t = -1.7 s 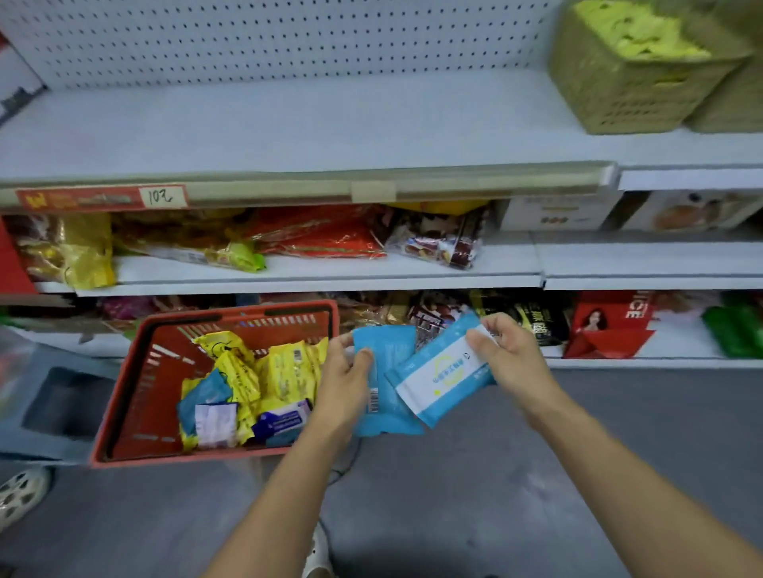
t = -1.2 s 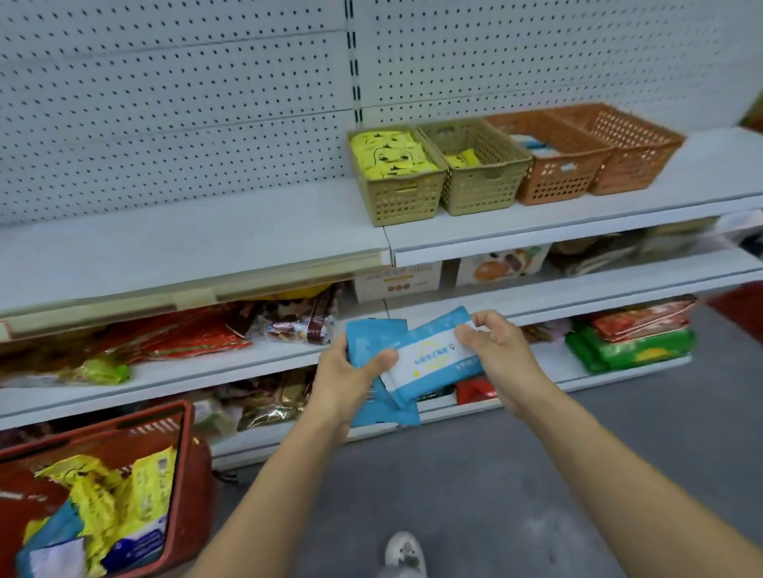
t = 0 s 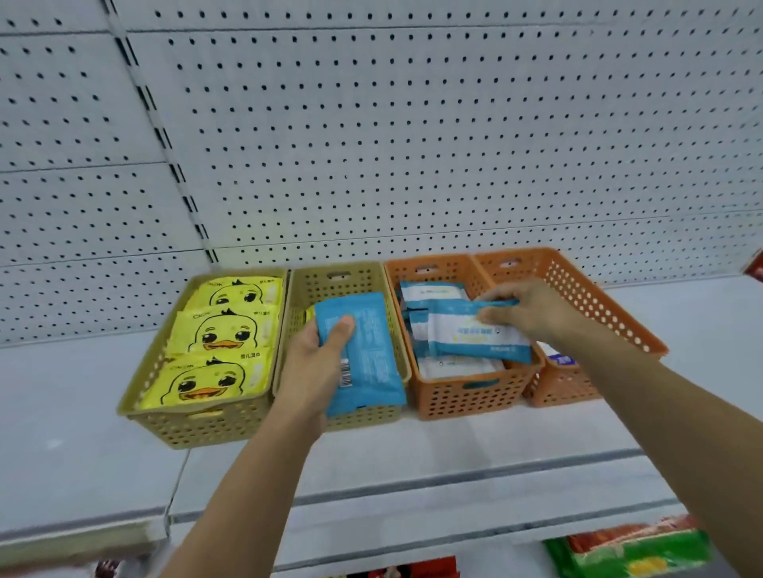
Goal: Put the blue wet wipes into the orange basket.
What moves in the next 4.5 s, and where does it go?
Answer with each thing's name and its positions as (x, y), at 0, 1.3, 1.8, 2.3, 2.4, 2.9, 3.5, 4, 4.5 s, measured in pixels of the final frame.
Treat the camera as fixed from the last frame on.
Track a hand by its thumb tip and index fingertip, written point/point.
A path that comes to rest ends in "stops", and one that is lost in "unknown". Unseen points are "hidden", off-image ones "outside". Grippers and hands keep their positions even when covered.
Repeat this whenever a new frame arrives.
light blue wet wipes pack: (475, 330) (465, 360) stops
light blue wet wipes pack: (359, 352) (456, 304) (431, 330) (455, 326) stops
left hand: (349, 314)/(359, 318) (428, 312)/(415, 303) (429, 348)/(402, 331) (442, 386)/(410, 353) (436, 429)/(410, 388) outside outside outside outside
right hand: (477, 317)/(475, 304) (471, 289)/(470, 287) (441, 334)/(444, 321) (451, 365)/(448, 366) (454, 404)/(448, 377) outside outside outside outside

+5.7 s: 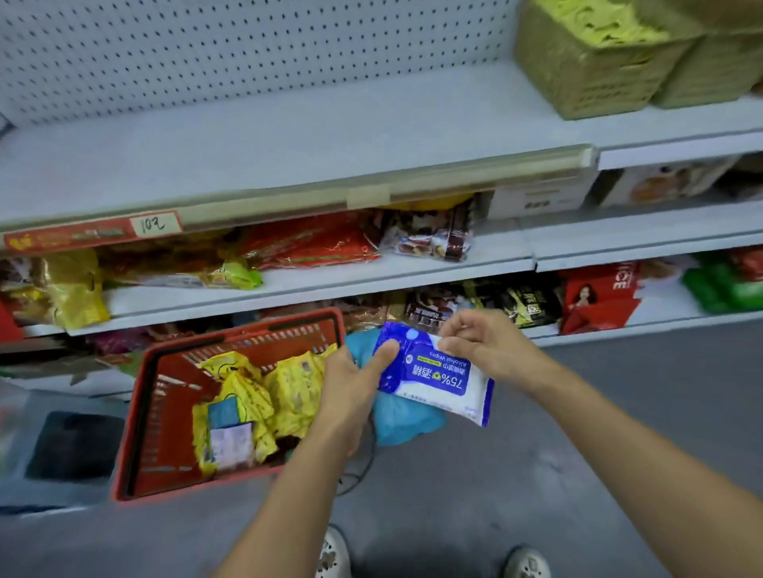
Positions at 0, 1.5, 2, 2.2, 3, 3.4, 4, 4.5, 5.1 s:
light blue wet wipes pack: (397, 405) outside outside outside outside outside (731, 8) (746, 1) (746, 1)
dark blue and white alcohol wipes pack: (435, 373) outside outside outside outside stops
left hand: (397, 345)/(396, 344) outside outside outside outside outside outside outside outside
right hand: (438, 344)/(444, 342) outside outside outside outside outside outside outside (755, 1)/(751, 10)

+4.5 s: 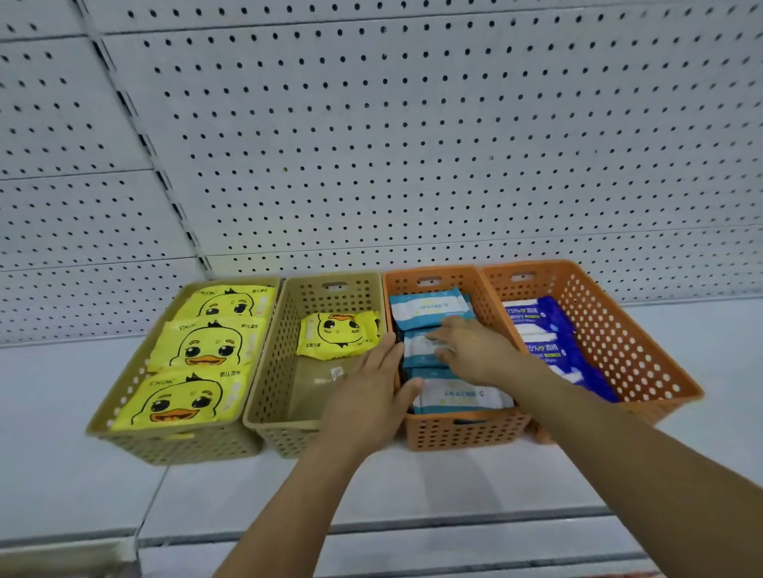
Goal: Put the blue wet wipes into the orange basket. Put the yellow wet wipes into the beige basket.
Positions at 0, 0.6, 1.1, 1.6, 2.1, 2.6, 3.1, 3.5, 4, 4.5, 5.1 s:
left hand: (418, 373)/(401, 333) (418, 372)/(402, 332) (399, 477)/(382, 411) outside outside outside outside outside outside outside outside
right hand: (436, 347)/(427, 330) (414, 323)/(430, 321) (421, 447)/(425, 405) outside outside outside outside outside outside outside outside

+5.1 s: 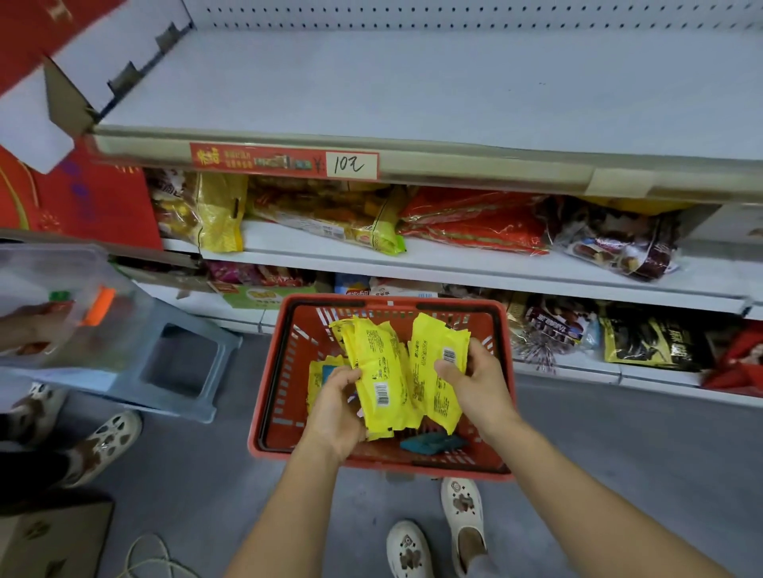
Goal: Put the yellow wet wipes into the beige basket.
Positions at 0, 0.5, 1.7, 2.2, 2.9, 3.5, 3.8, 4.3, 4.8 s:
bunch of yellow duck wipes packs: (379, 375) (384, 381) outside outside outside outside outside outside outside
yellow duck wipes pack: (438, 369) (430, 374) outside outside outside outside outside outside outside
left hand: (365, 374)/(367, 372) (387, 364)/(383, 361) outside outside outside outside outside outside outside
right hand: (429, 358)/(436, 338) (423, 363)/(423, 344) outside outside outside outside outside outside outside

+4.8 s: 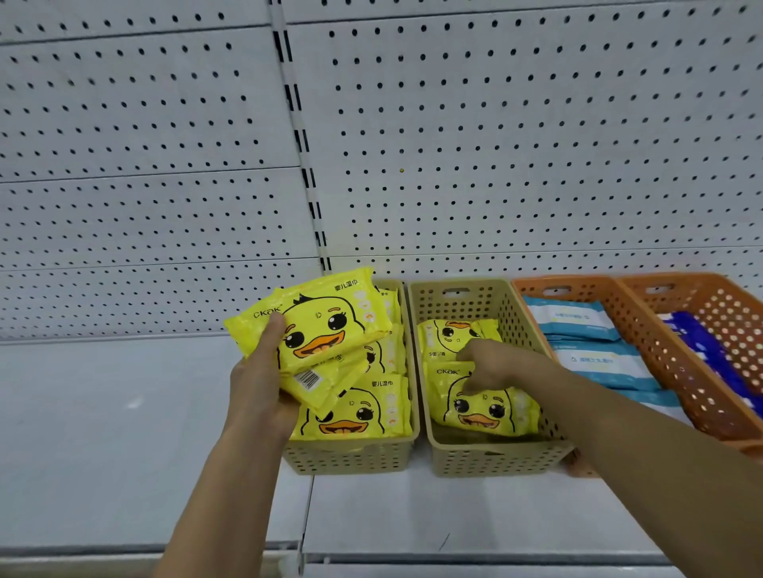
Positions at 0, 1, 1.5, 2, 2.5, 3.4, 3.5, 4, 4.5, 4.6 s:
bunch of yellow duck wipes packs: (316, 372) (376, 390) (338, 348) (336, 344) (348, 343) (449, 305) (456, 307) (485, 306) (469, 322) (467, 322)
yellow duck wipes pack: (312, 324) (407, 340) (491, 343) (487, 431) stops
yellow duck wipes pack: (480, 402) (470, 384) stops
left hand: (286, 315)/(298, 317) (360, 318)/(364, 311) (308, 316)/(324, 318) (306, 313)/(322, 313) (319, 310)/(337, 310) (422, 267)/(443, 294) (421, 293)/(425, 299) (435, 318)/(422, 288) (447, 357)/(436, 336) (444, 359)/(437, 330)
right hand: (461, 389)/(460, 355) (387, 306)/(388, 279) (479, 324)/(483, 319) (462, 421)/(460, 392) (478, 434)/(453, 411) (464, 328)/(468, 314) (460, 347)/(474, 308) (496, 297)/(496, 298) (487, 355)/(469, 333) (484, 369)/(462, 331)

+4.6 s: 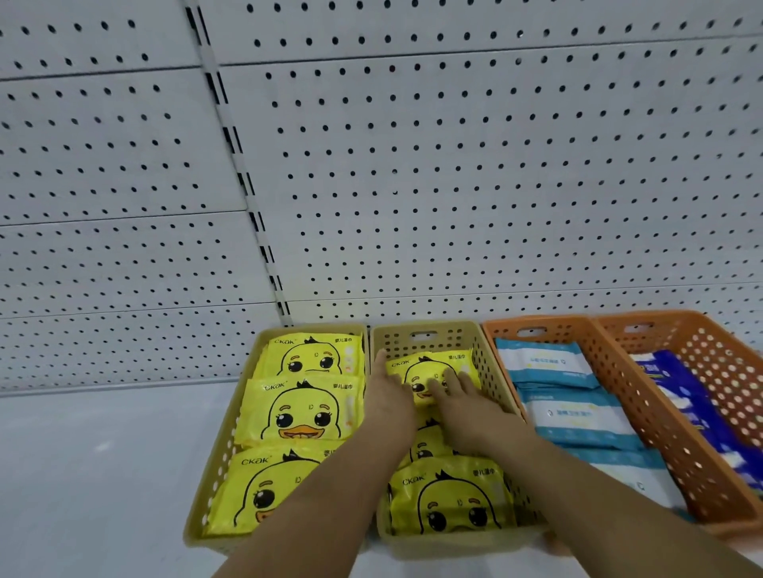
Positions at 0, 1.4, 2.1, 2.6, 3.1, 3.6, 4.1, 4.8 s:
bunch of yellow duck wipes packs: (432, 375) (428, 396) stops
left hand: (411, 413)/(405, 377) outside outside outside outside outside outside unknown
right hand: (455, 424)/(431, 378) outside outside outside outside outside unknown

